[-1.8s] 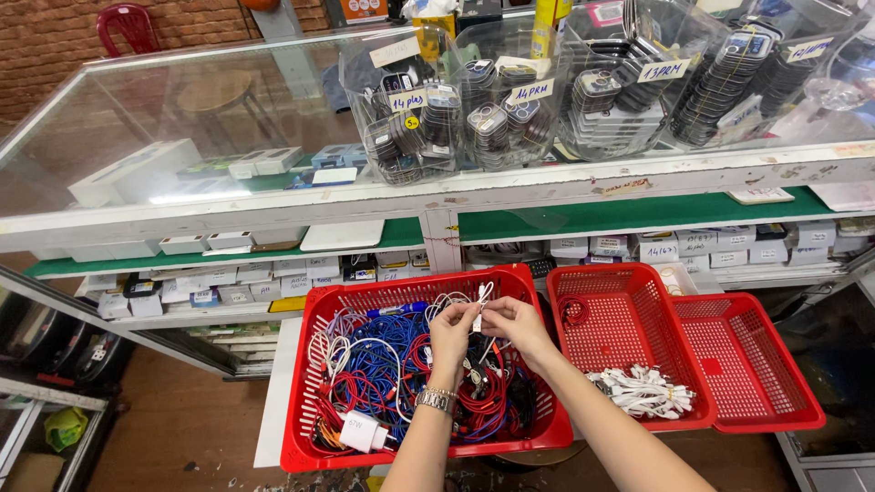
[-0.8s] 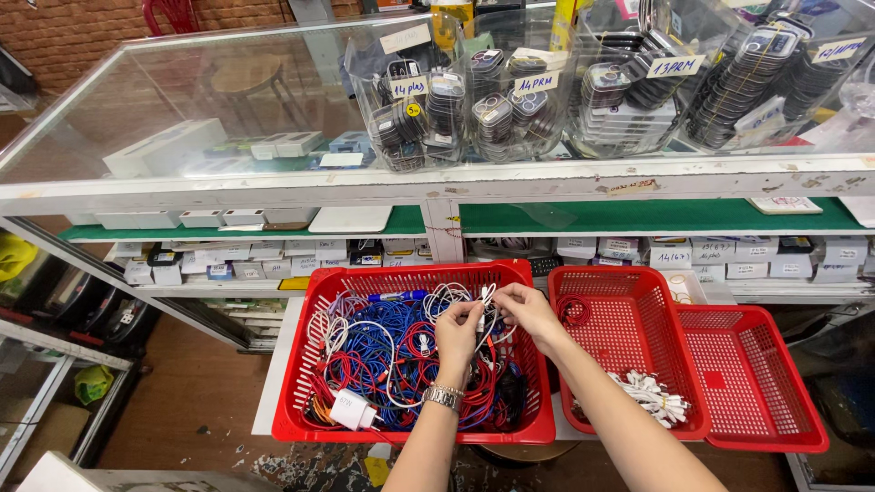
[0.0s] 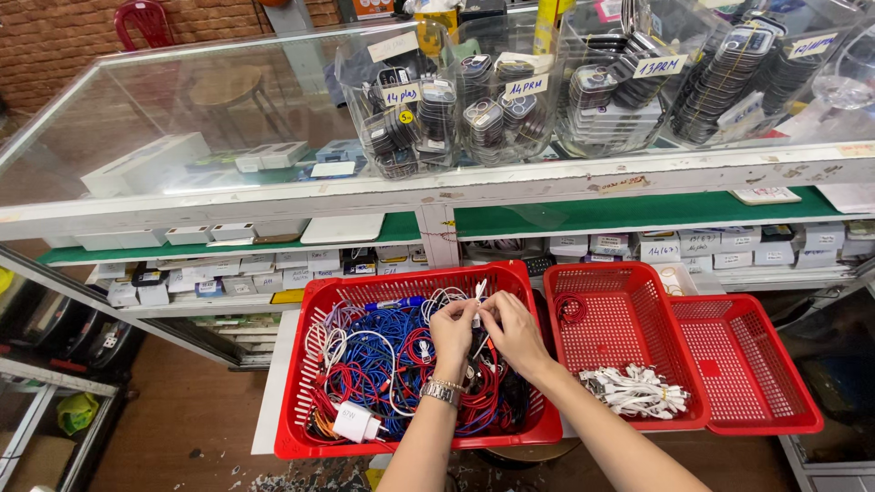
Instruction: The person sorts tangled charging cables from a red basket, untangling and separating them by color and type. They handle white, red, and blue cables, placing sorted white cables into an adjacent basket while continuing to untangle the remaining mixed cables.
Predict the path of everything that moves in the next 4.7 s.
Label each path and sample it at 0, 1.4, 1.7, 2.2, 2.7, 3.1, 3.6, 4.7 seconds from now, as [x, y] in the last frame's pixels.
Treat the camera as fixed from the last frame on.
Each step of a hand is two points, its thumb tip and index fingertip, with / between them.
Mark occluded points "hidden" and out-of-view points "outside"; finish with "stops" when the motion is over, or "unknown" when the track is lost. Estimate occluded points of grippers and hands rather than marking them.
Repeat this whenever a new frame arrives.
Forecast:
short white USB cable: [479, 298] [474, 300] [486, 304] [446, 306] [342, 313] [376, 343] [441, 316] [459, 312]
short white USB cable: [424, 351] [424, 351] [424, 351] [424, 351] [395, 349] [383, 330] [432, 296] [467, 304]
left hand: [474, 302]/[476, 303] [468, 305]/[472, 305] [472, 321]/[478, 309] [410, 303]/[415, 315] [356, 308]/[356, 309] [376, 324]/[391, 319] [455, 304]/[457, 309] [475, 306]/[478, 305]
right hand: [482, 314]/[488, 314] [481, 300]/[477, 299] [504, 277]/[496, 280] [490, 283]/[487, 288] [419, 352]/[425, 350] [420, 343]/[419, 340] [465, 312]/[468, 302] [481, 313]/[490, 302]

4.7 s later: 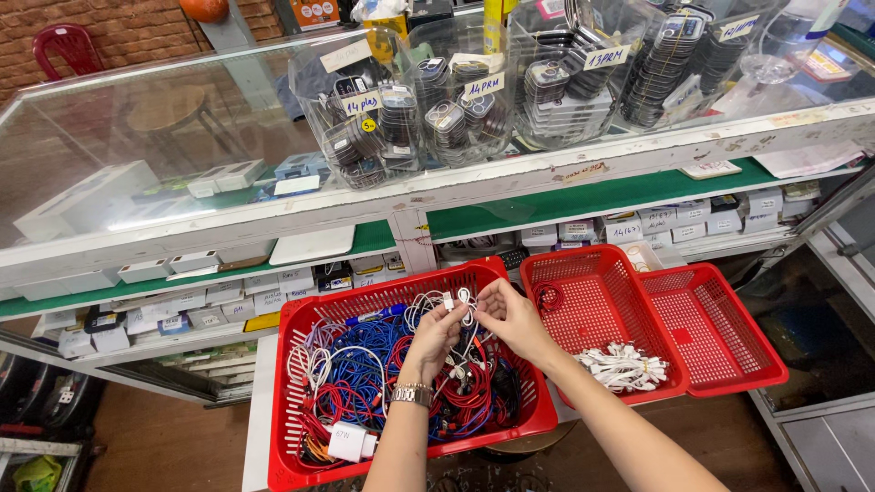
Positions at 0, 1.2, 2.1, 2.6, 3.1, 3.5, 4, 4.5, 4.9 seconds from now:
short white USB cable: [450, 314] [443, 315] [439, 326] [397, 305] [409, 323] [432, 336] [412, 317] [401, 305] [383, 323]
short white USB cable: [466, 306] [468, 308] [466, 317] [450, 295] [459, 277] [435, 267] [434, 302] [408, 311] [386, 327]
left hand: [465, 306]/[468, 305] [467, 313]/[466, 309] [458, 315]/[458, 315] [415, 297]/[418, 294] [400, 298]/[418, 290] [419, 307]/[441, 302] [390, 296]/[403, 291] [384, 291]/[401, 284] [361, 298]/[376, 301]
right hand: [474, 313]/[481, 300] [483, 312]/[487, 305] [471, 301]/[467, 309] [494, 305]/[497, 309] [498, 268]/[487, 259] [456, 269]/[446, 258] [475, 312]/[462, 302] [461, 335]/[461, 324] [404, 341]/[406, 355]

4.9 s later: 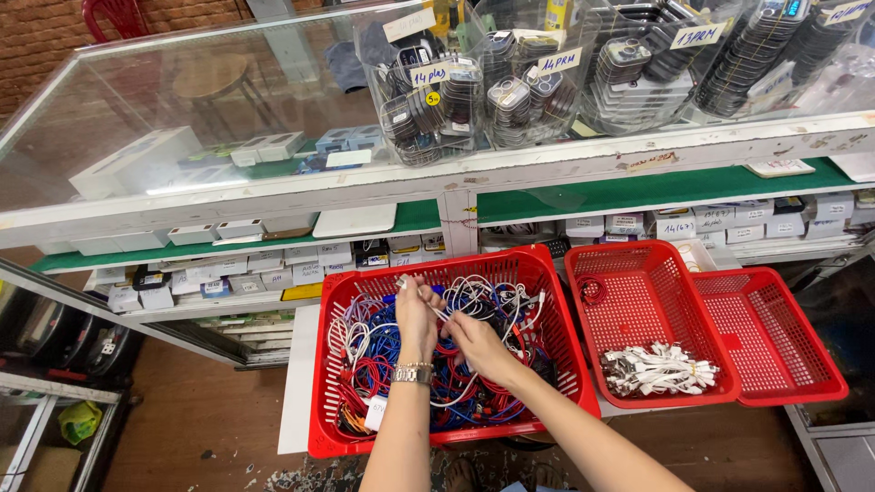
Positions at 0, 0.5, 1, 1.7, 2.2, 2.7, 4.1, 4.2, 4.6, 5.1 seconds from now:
short white USB cable: [429, 306] [384, 309] [415, 311] [463, 292] [489, 284] [489, 284] [484, 282] [489, 283] [479, 294] [454, 280]
short white USB cable: [435, 310] [387, 311] [418, 313] [473, 292] [497, 288] [497, 286] [490, 288] [494, 289] [492, 298] [462, 286]
short white USB cable: hidden [470, 330] [473, 326] [491, 290] [523, 279] [518, 285] [526, 258] [526, 252] [563, 207] [492, 289]
left hand: [407, 279]/[421, 283] [389, 296]/[392, 309] [427, 302]/[434, 300] [486, 291]/[485, 293] [519, 288]/[518, 286] [513, 285]/[521, 292] [514, 294]/[512, 285] [513, 299]/[517, 293] [499, 305]/[504, 300] [460, 262]/[470, 263]
right hand: [451, 326]/[452, 340] [473, 324]/[475, 325] [470, 335]/[484, 329] [501, 297]/[496, 295] [527, 287]/[530, 285] [530, 272]/[533, 256] [553, 231]/[548, 233] [563, 221]/[557, 223] [585, 203]/[579, 201] [543, 303]/[540, 305]

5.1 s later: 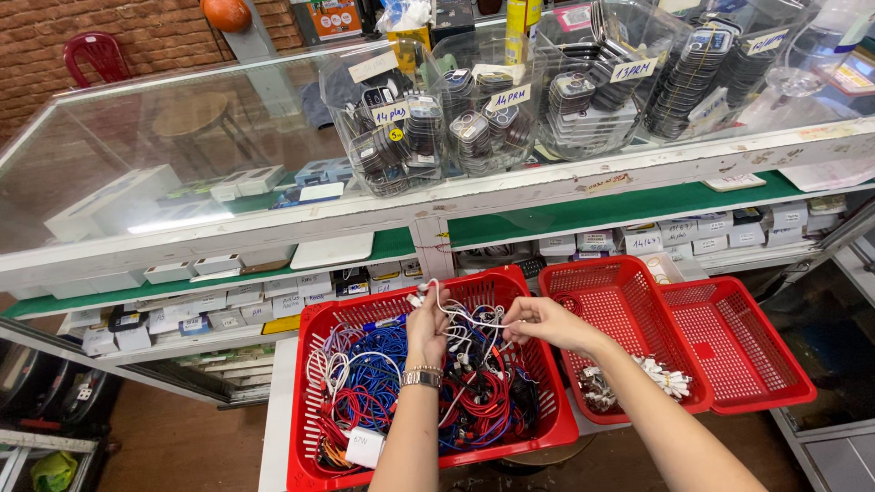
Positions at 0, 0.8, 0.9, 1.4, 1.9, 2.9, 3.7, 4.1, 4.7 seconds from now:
short white USB cable: [427, 306] [446, 290] [449, 292] [444, 287] [422, 317] [411, 339] [415, 329] [442, 311] [440, 311]
short white USB cable: [435, 312] [451, 292] [454, 293] [446, 290] [425, 319] [415, 343] [417, 329] [446, 310] [445, 305]
short white USB cable: [462, 313] [462, 293] [467, 292] [450, 293] [429, 320] [419, 348] [420, 332] [448, 313] [447, 311]
short white USB cable: hidden hidden hidden hidden hidden hidden [495, 319] [474, 281] [474, 300]
left hand: [432, 288]/[441, 289] [464, 289]/[472, 299] [468, 293]/[477, 303] [445, 276]/[460, 286] [387, 284]/[398, 283] [386, 295]/[400, 303] [424, 321]/[436, 319] [461, 298]/[472, 301] [464, 297]/[472, 294]
right hand: [510, 325]/[508, 327] [475, 296]/[477, 288] [476, 287]/[480, 287] [459, 301]/[459, 284] [460, 330]/[459, 348] [476, 327]/[469, 331] [506, 316]/[501, 315] [495, 277]/[493, 276] [489, 309]/[481, 305]

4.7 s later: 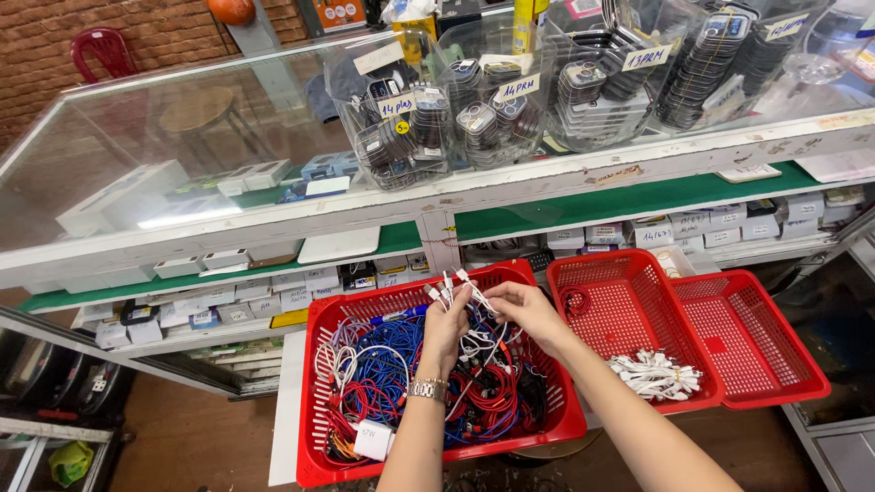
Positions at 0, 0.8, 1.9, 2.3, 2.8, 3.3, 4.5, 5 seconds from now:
short white USB cable: [477, 292] [488, 302] [489, 296] [483, 298] [474, 292] [488, 290] [461, 308] [453, 313]
left hand: [467, 290]/[475, 286] [486, 293]/[489, 294] [489, 298]/[490, 298] [476, 290]/[473, 292] [472, 291]/[470, 287] [466, 291]/[471, 286] [424, 281]/[437, 281] [410, 276]/[422, 271]
right hand: [492, 302]/[484, 297] [499, 303]/[495, 301] [504, 293]/[502, 289] [496, 305]/[501, 304] [499, 342]/[505, 342] [516, 281]/[516, 285] [505, 295]/[502, 288] [470, 316]/[468, 333]

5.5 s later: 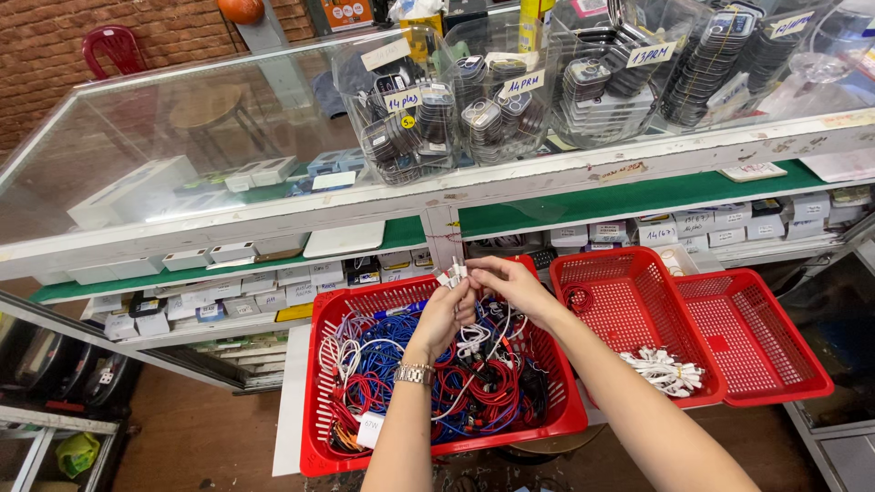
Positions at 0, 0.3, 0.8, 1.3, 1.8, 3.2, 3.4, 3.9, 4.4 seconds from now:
short white USB cable: [455, 290] [460, 308] [427, 299] [423, 299] [424, 296] [451, 281] [444, 285] [376, 314] [370, 302]
short white USB cable: [458, 291] [462, 312] [432, 301] [429, 302] [431, 299] [454, 281] [447, 286] [379, 315] [373, 303]
short white USB cable: [461, 294] [467, 316] [439, 305] [436, 304] [442, 302] [453, 285] [445, 290] [381, 318] [374, 305]
short white USB cable: [462, 284] [473, 287] [450, 295] [447, 303] [456, 309] [458, 275] [451, 279] [385, 313] [378, 299]
left hand: [464, 278]/[473, 292] [456, 280]/[477, 280] [398, 272]/[405, 264] [382, 280]/[391, 268] [369, 269]/[385, 263] [436, 297]/[444, 320] [409, 315]/[413, 336] [359, 297]/[375, 297] [377, 286]/[384, 294]
right hand: [475, 275]/[466, 265] [479, 265]/[466, 264] [475, 308]/[466, 304] [461, 323]/[457, 334] [479, 317]/[484, 333] [486, 232]/[478, 234] [497, 236]/[492, 238] [398, 279]/[396, 281] [378, 288]/[380, 275]

